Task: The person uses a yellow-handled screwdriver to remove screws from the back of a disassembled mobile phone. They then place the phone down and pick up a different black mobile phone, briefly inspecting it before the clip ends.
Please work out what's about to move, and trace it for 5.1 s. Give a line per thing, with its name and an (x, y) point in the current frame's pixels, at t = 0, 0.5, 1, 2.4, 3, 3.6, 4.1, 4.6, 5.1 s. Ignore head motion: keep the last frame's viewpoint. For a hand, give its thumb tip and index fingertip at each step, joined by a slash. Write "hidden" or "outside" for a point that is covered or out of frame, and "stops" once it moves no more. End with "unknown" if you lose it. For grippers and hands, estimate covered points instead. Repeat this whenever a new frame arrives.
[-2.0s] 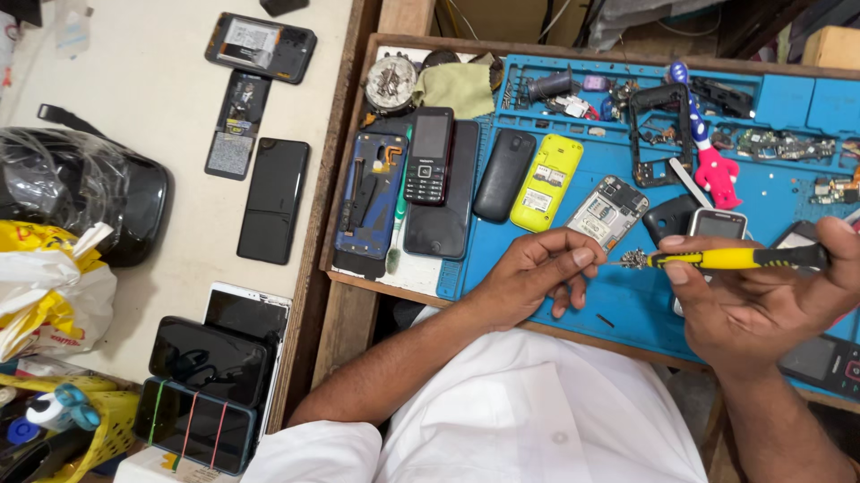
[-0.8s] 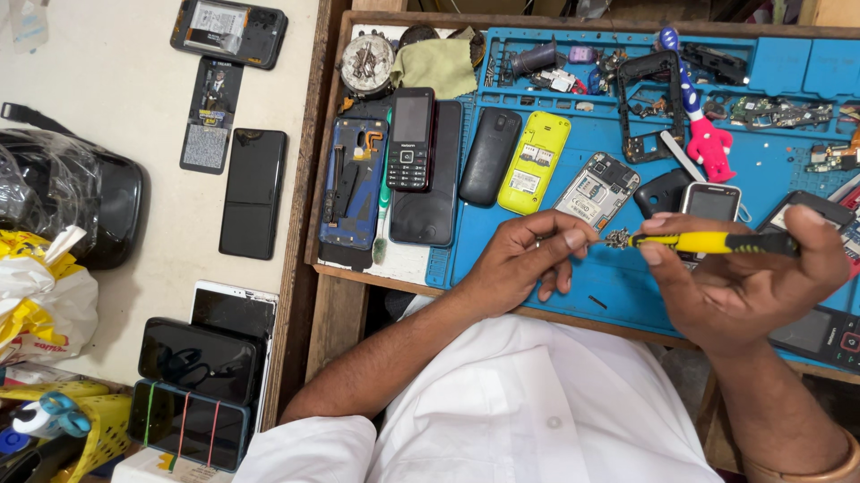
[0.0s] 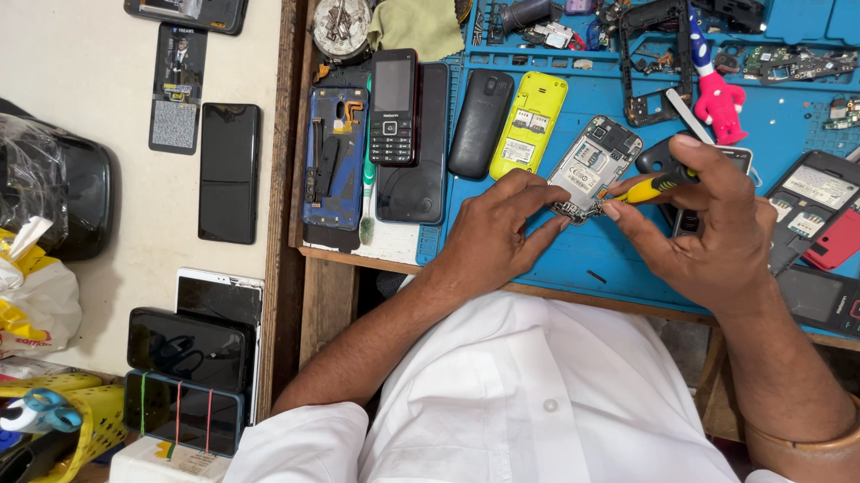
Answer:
yellow and black screwdriver: (642, 192) (641, 191) (630, 197) (650, 174) (673, 178) (671, 181) (666, 182) (667, 174) (684, 150)
left hand: (568, 226)/(566, 196) (568, 229)/(571, 204) (571, 232)/(575, 211) (554, 228)/(555, 216) (552, 216)/(562, 220) (553, 213)/(564, 220) (549, 212)/(562, 220) (547, 205)/(559, 214) (532, 188)/(558, 182)
right hand: (614, 203)/(677, 143) (615, 205)/(684, 146) (607, 204)/(666, 159) (623, 190)/(698, 115) (638, 189)/(733, 133) (636, 190)/(734, 132) (630, 187)/(724, 140) (632, 193)/(729, 129) (649, 177)/(767, 106)

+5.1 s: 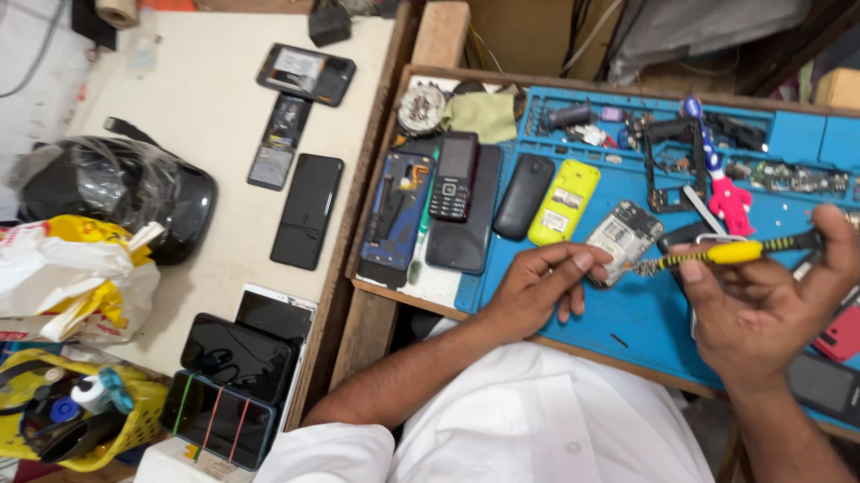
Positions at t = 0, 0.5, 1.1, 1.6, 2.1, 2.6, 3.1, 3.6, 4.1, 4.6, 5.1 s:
yellow and black screwdriver: (728, 252) (695, 261) (684, 266) (676, 267) (656, 268) (653, 271) (674, 259) (668, 266) stops
left hand: (584, 261)/(608, 261) (608, 284)/(613, 262) (616, 295)/(622, 268) (621, 294)/(624, 280) (611, 298)/(610, 288) (608, 302)/(604, 288) (615, 303)/(615, 271) (611, 298)/(612, 264) (615, 298)/(617, 276) (618, 297)/(620, 275) (620, 298)/(619, 268)
right hand: (694, 270)/(806, 226) (673, 273)/(748, 219) (663, 274)/(726, 224) (657, 274)/(718, 231) (641, 285)/(692, 232) (638, 289)/(690, 237) (656, 272)/(715, 218) (653, 278)/(709, 234) (650, 277)/(708, 231) (650, 278)/(703, 236) (643, 277)/(692, 232)

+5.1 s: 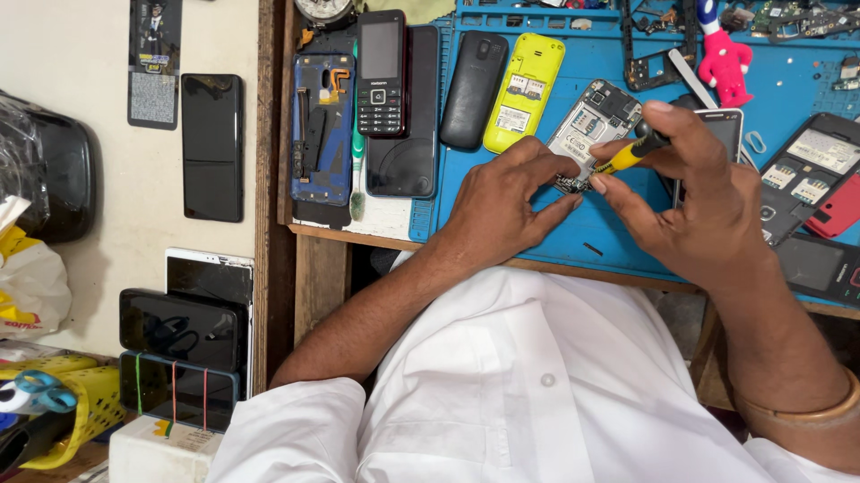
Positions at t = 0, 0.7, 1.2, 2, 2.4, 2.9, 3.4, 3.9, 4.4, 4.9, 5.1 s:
yellow and black screwdriver: (625, 158) (670, 129) (699, 115) (693, 134) (692, 134) (688, 142) (667, 167) (667, 151) (650, 146) stops
left hand: (578, 203)/(574, 167) (582, 201)/(579, 172) (590, 219)/(584, 188) (581, 205)/(577, 194) (581, 204)/(578, 194) (581, 205)/(577, 196) (582, 203)/(573, 196) (569, 202)/(572, 176) (577, 202)/(578, 180) (579, 202)/(575, 187) (574, 202)/(572, 183)
right hand: (600, 178)/(656, 113) (627, 149)/(725, 76) (662, 140)/(764, 60) (657, 151)/(765, 73) (654, 153)/(767, 74) (650, 157)/(765, 85) (633, 179)/(750, 124) (642, 169)/(740, 92) (625, 164)/(718, 90) (631, 160)/(728, 88) (627, 164)/(720, 91)

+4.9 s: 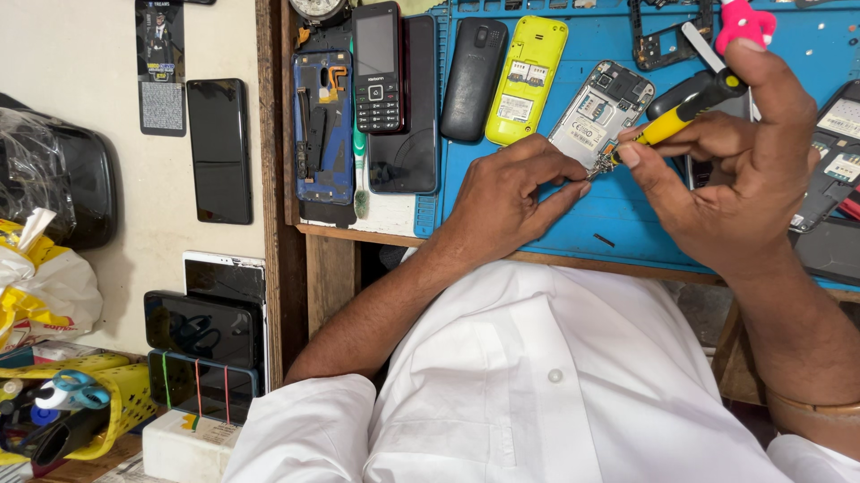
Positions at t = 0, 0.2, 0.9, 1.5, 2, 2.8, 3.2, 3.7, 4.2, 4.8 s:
yellow and black screwdriver: (662, 127) (657, 131) (650, 132) (646, 133) (620, 164) (749, 89) (705, 105) (664, 124) (671, 112) (672, 108)
left hand: (584, 191)/(581, 176) (580, 191)/(576, 172) (582, 192)/(579, 174) (583, 191)/(580, 172) (580, 191)/(579, 170) (592, 202)/(584, 163) (590, 199)/(584, 189) (591, 206)/(568, 199) (591, 217)/(568, 204) (591, 211)/(562, 206)
right hand: (637, 145)/(738, 65) (633, 150)/(728, 68) (626, 147)/(711, 75) (621, 148)/(701, 80) (594, 172)/(653, 137) (694, 119)/(822, 33) (669, 134)/(797, 41) (633, 153)/(732, 68) (643, 138)/(736, 51) (659, 130)/(737, 33)

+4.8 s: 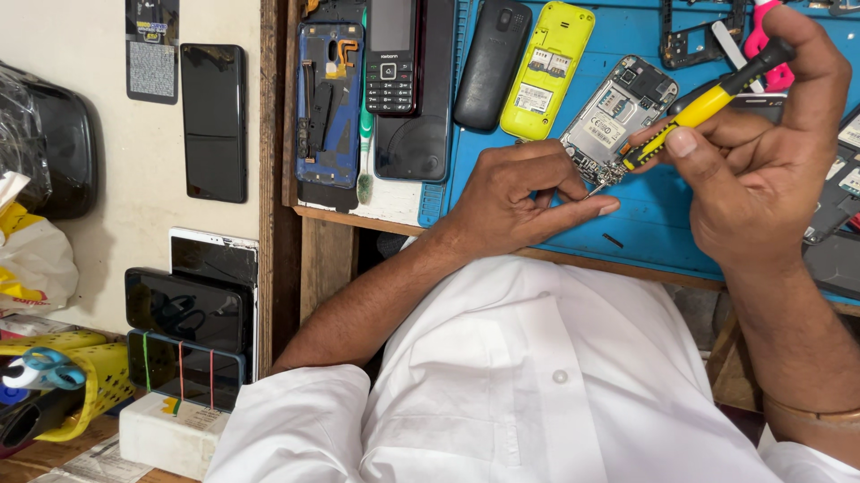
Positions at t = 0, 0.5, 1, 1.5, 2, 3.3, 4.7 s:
yellow and black screwdriver: (699, 110) (698, 112) (696, 125) (672, 141) (682, 133) (804, 97) (735, 153)
left hand: (608, 211)/(577, 205) (606, 210)/(576, 207) (603, 208)/(584, 174) (599, 188)/(601, 167) (593, 182)/(602, 167) (552, 153)/(544, 151) (574, 150)/(566, 137)
right hand: (683, 132)/(774, 35) (675, 140)/(781, 30) (666, 155)/(790, 53) (646, 166)/(752, 84) (653, 165)/(764, 67) (757, 131)/(740, 126) (684, 161)/(688, 146)

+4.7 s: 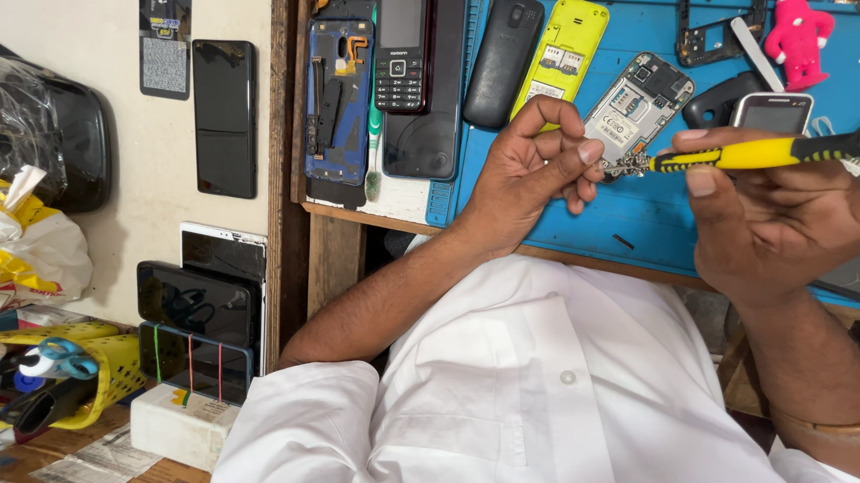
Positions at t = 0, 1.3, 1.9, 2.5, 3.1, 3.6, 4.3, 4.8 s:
yellow and black screwdriver: (752, 154) (792, 136) (775, 131) (769, 136) (771, 136) (677, 147) (718, 136) (716, 141)
left hand: (587, 150)/(579, 136) (579, 144)/(580, 134) (608, 185)/(612, 160) (603, 180)/(611, 164) (606, 192)/(610, 160) (588, 178)/(598, 142) (610, 196)/(608, 170) (610, 192)/(608, 178)
right hand: (699, 162)/(704, 147) (730, 150)/(732, 131) (722, 147)/(716, 133) (716, 153)/(715, 137) (719, 153)/(721, 140) (660, 162)/(751, 109) (686, 156)/(823, 74) (684, 159)/(818, 80)

